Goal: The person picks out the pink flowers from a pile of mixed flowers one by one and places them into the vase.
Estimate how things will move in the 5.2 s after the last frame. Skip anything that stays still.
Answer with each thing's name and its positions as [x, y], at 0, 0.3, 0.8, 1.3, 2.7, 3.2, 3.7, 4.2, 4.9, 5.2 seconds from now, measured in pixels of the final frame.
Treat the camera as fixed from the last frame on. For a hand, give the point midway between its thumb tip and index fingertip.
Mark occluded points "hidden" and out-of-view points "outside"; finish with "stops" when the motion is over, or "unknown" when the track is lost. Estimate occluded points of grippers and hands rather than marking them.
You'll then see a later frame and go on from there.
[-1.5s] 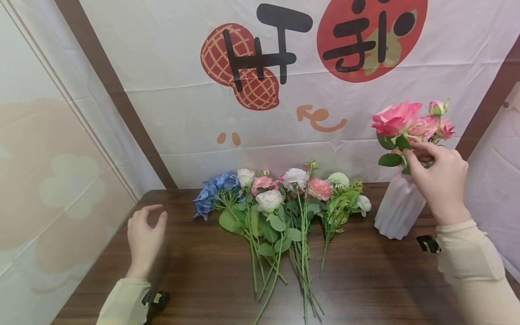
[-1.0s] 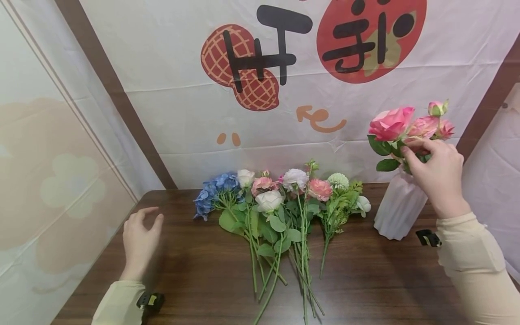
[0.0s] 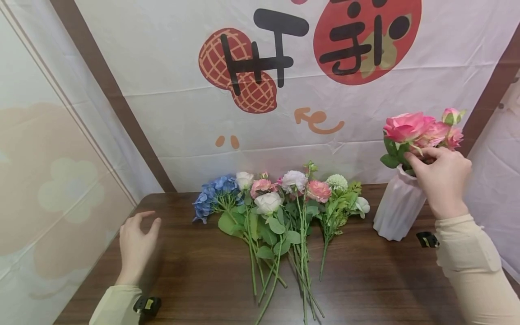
deep pink rose stem: [406, 137] [414, 137] [420, 142] stops
left hand: [146, 215] [146, 215] [146, 215] [148, 214] [210, 187] [228, 185] [242, 191] [250, 200] stops
right hand: [399, 152] [405, 151] [406, 158] [407, 158] [357, 162] [327, 167] [310, 173] [312, 174] [313, 173] [316, 172]

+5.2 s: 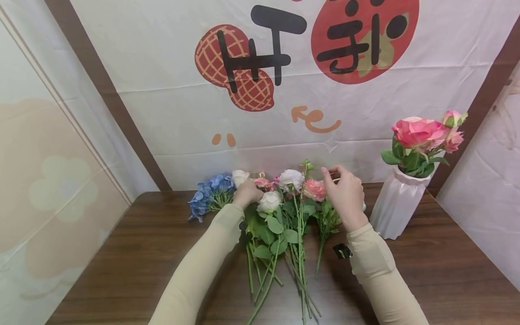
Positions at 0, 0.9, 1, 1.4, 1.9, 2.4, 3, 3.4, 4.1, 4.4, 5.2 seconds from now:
pink peony spray with two blooms and a bud: [263, 186] [263, 186] [263, 186] [263, 186] [263, 186] [263, 186] [265, 185] [265, 185] [268, 176] [269, 173] [266, 163]
cream white rose with leafy stem: [269, 202] [269, 202] [269, 203] [266, 208] [265, 213] [260, 218] stops
left hand: [246, 195] [249, 183] [248, 182] [256, 194] [257, 194] [257, 199] [262, 197] [262, 194] [261, 178] [262, 175] [259, 169]

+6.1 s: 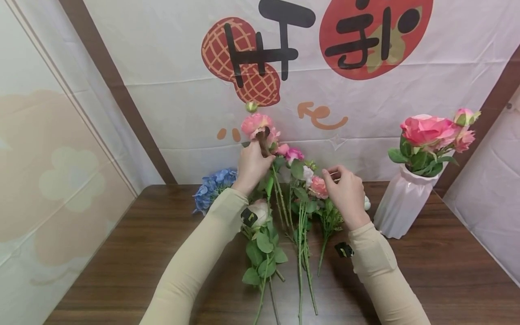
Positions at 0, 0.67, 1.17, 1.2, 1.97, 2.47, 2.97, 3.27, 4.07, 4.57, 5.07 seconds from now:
pink peony spray with two blooms and a bud: [266, 147] [266, 139] [271, 139] [271, 139] [270, 129] [271, 132] [273, 141] [276, 141] [283, 143] [277, 140] [276, 140]
small light pink rose stem: hidden [274, 132] [274, 129] [275, 129] [275, 120] [275, 123] [269, 127] [264, 126] [274, 127] [264, 123] [277, 148]
pink tulip: [282, 150] [284, 143] [287, 143] [288, 143] [284, 140] [284, 143] [283, 137] [278, 133] [289, 136] [294, 148] [294, 160]
left hand: [261, 153] [258, 145] [258, 143] [258, 143] [258, 136] [261, 137] [259, 138] [255, 137] [267, 138] [259, 135] [255, 134]
right hand: [313, 173] [312, 174] [311, 174] [311, 174] [309, 175] [309, 176] [310, 176] [310, 176] [283, 164] [285, 176] [285, 190]

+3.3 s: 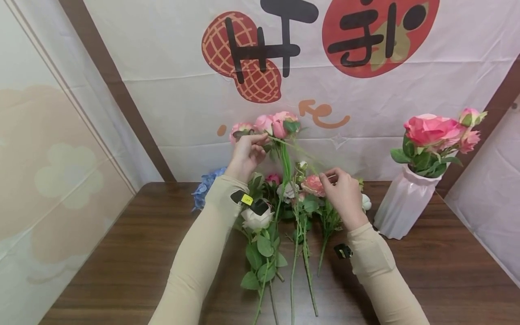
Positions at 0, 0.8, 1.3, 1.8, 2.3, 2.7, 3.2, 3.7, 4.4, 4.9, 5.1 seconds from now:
pink peony spray with two blooms and a bud: [276, 139] [283, 142] [278, 138] [276, 139] [270, 144] [268, 148] [269, 163] [273, 167] [282, 169] [290, 170] [290, 170]
small light pink rose stem: [264, 124] [275, 125] [265, 121] [277, 147] [263, 171] stops
pink tulip: [279, 131] [290, 134] [294, 147] [294, 159] [293, 176] stops
left hand: [256, 135] [267, 136] [260, 133] [255, 132] [250, 137] [248, 143] [248, 156] [253, 161] [266, 165] [274, 170] [275, 171]
right hand: [311, 175] [284, 163] [285, 175] [285, 189] [293, 183] [298, 178] [294, 182] [295, 185] [282, 183] stops

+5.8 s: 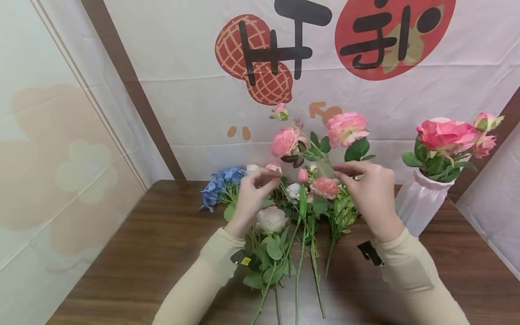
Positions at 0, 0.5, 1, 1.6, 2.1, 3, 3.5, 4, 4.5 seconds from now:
pink peony spray with two blooms and a bud: [327, 158] [349, 138] [369, 112] [395, 105] [404, 116] [411, 137] [416, 145] [417, 140] [418, 137]
left hand: [269, 177] [242, 181] [215, 181] [204, 187] stops
right hand: [324, 169] [346, 149] [368, 122] [389, 112] [397, 125] [407, 146] [408, 153] [407, 137] [402, 134]

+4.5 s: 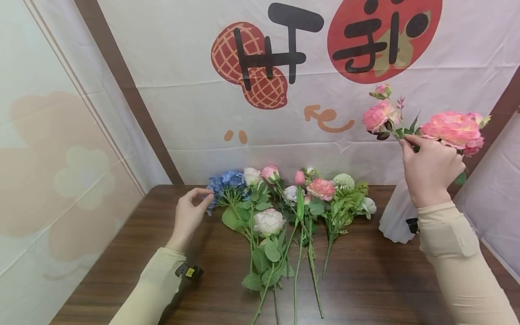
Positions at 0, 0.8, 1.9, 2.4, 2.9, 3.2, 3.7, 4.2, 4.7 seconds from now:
pink peony spray with two blooms and a bud: [409, 138] [414, 148] [415, 152] stops
left hand: [203, 194] [202, 193] [219, 189] [248, 194] [270, 197] [269, 193] [268, 188] [269, 184] [272, 182]
right hand: [394, 135] [398, 148] [397, 154] [347, 172] [324, 179] [322, 179] stops

